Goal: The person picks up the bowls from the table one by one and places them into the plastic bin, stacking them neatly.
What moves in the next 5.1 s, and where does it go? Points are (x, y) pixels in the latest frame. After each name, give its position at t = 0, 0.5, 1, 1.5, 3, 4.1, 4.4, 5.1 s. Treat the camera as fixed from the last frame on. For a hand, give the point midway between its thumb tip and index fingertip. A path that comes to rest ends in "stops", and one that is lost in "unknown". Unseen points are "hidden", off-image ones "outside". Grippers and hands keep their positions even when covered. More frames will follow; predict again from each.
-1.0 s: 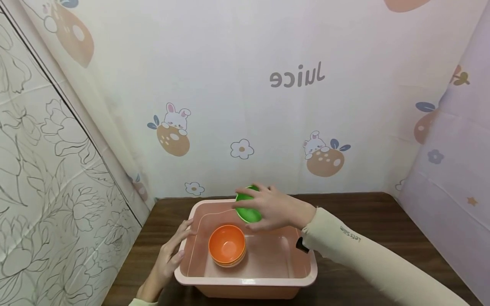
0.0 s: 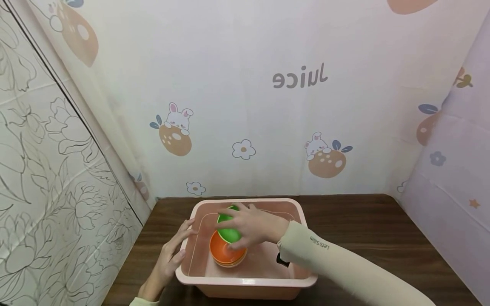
green bowl: (231, 224) (226, 231) (225, 236) (225, 237) (225, 239) stops
right hand: (225, 240) (222, 247) (219, 253) (219, 254) (219, 257) (219, 258) stops

